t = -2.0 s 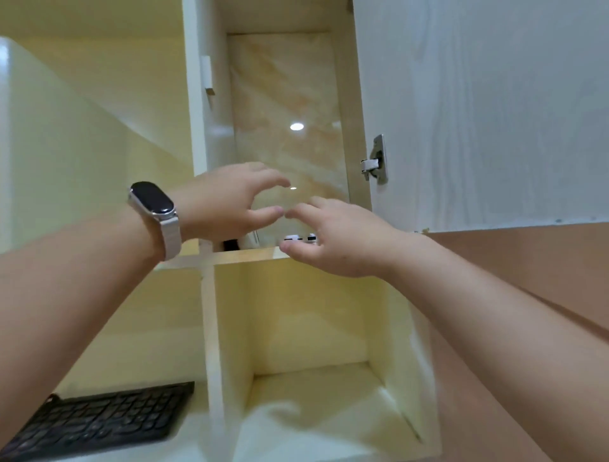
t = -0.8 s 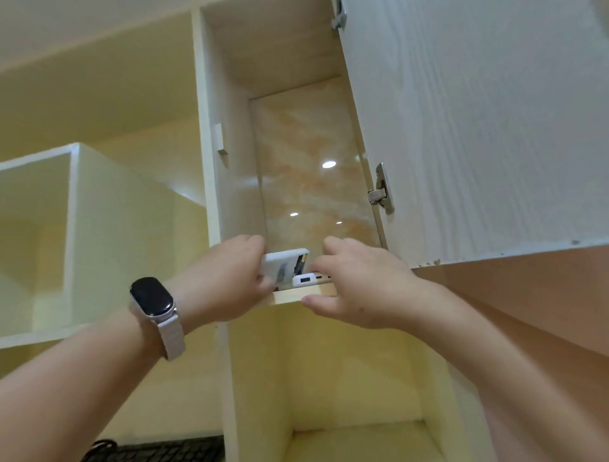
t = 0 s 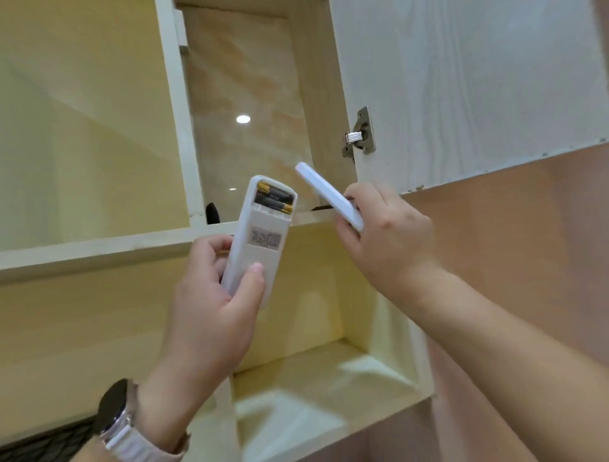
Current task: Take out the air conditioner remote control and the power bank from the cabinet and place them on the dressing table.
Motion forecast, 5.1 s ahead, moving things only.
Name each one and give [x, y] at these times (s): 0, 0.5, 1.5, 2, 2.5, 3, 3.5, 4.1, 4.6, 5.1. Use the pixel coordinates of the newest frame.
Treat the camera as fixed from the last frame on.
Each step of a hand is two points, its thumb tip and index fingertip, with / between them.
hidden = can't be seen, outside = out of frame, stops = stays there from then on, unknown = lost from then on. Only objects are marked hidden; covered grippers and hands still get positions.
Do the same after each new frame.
white air conditioner remote: [260, 243] [270, 366] hidden hidden hidden hidden hidden hidden hidden hidden
white power bank: [329, 195] [380, 314] hidden hidden hidden hidden hidden hidden hidden hidden
left hand: [259, 266]/[249, 244] [270, 392]/[259, 366] unknown
right hand: [344, 213]/[351, 206] [379, 330]/[388, 326] unknown

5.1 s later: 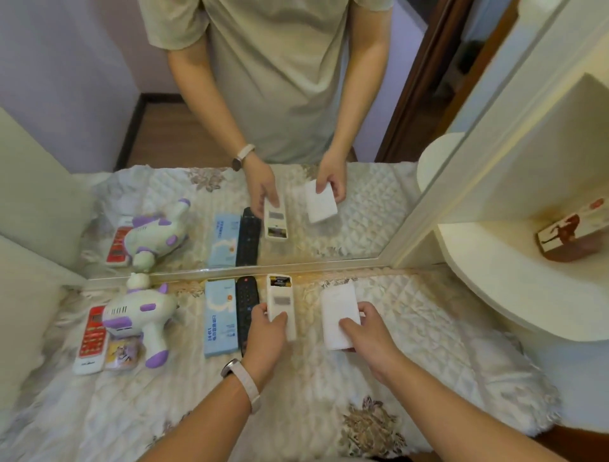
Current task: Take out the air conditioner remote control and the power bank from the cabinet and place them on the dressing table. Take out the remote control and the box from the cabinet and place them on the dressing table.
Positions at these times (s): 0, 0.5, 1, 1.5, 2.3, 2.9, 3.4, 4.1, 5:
white power bank: [340, 314] [313, 304] [313, 306] [317, 317] [317, 317] hidden hidden hidden hidden
left hand: [282, 314]/[275, 304] [285, 312]/[280, 302] [294, 326]/[280, 305] [281, 347]/[261, 319] outside unknown
right hand: [343, 320]/[347, 309] [317, 310]/[319, 299] [326, 310]/[327, 306] [318, 327]/[304, 306] outside unknown

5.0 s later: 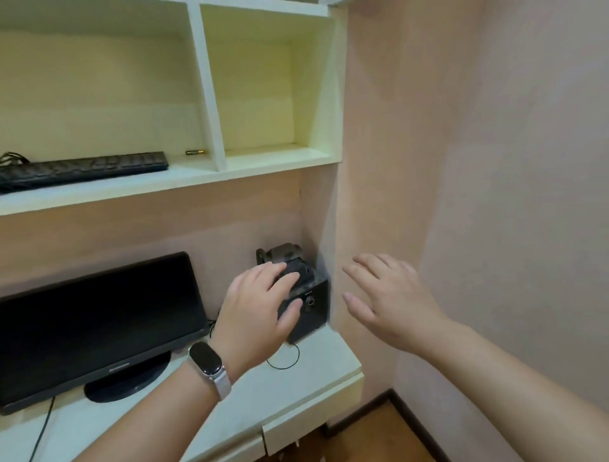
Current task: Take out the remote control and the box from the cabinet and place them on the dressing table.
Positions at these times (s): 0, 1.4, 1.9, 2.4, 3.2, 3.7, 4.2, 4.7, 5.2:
black remote with colored buttons: hidden hidden hidden outside outside [280, 98] [288, 169] [310, 228] [527, 345]
flat black box: hidden hidden hidden outside outside [329, 95] [334, 170] [357, 243] outside
left hand: [294, 302]/[292, 279] outside outside outside outside/[236, 6] [279, 109]/[282, 107] [288, 178]/[290, 176] [309, 239]/[310, 237] [526, 377]/[527, 356]
right hand: [349, 296]/[351, 275] [255, 11]/outside [254, 12]/outside outside [324, 42]/[328, 28] [330, 113]/[334, 111] [332, 177]/[331, 170] [354, 250]/[357, 241] outside

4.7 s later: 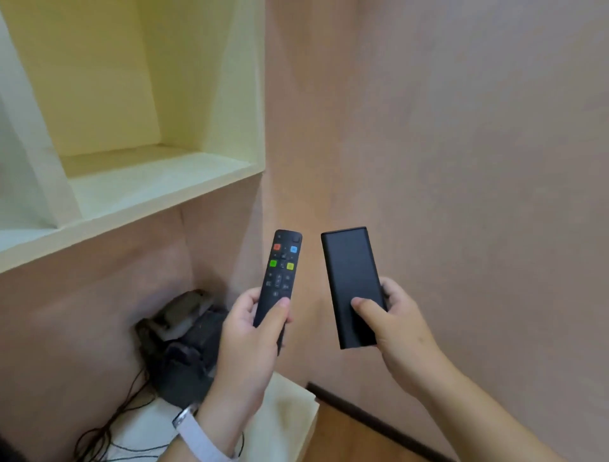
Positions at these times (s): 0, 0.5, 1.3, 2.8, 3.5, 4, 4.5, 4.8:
black remote with colored buttons: [279, 284] [591, 354] hidden hidden hidden hidden hidden hidden
flat black box: [354, 287] outside hidden hidden hidden hidden hidden hidden
left hand: [283, 301]/[283, 297] outside unknown
right hand: [353, 297]/[353, 284] outside unknown

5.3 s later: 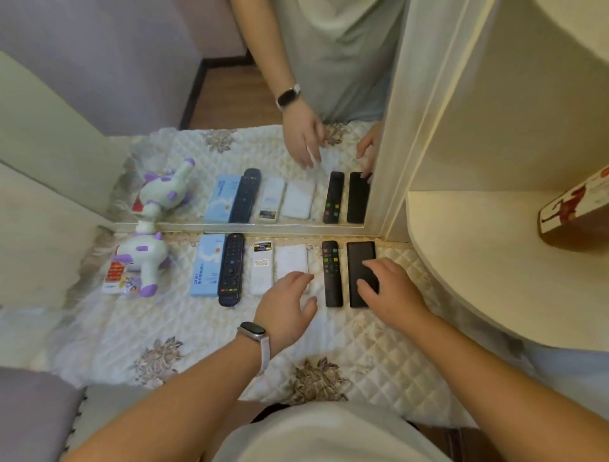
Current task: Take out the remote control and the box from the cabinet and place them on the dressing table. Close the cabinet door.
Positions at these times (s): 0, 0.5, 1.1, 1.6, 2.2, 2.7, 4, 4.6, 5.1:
left hand: [314, 298]/[311, 275] [217, 340]/[206, 317] outside unknown
right hand: [360, 279]/[365, 260] [255, 311]/[254, 285] outside unknown

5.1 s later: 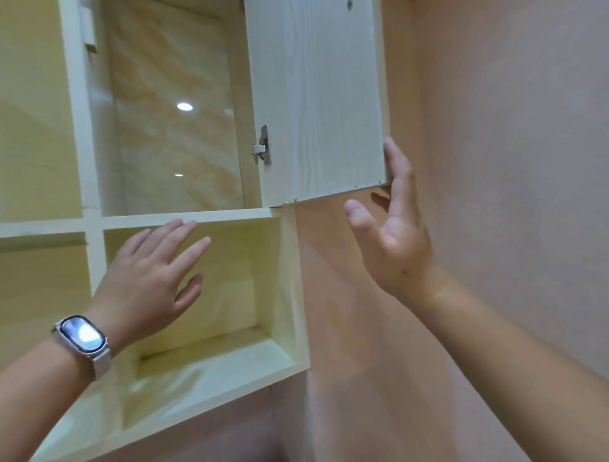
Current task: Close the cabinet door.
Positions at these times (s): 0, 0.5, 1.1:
white wood-grain cabinet door: [319, 95] [222, 77] [190, 104]
left hand: [200, 276]/[200, 242] [171, 281]/[178, 249] [165, 280]/[176, 247]
right hand: [352, 199]/[389, 139] [228, 234]/[237, 161] [187, 235]/[160, 175]

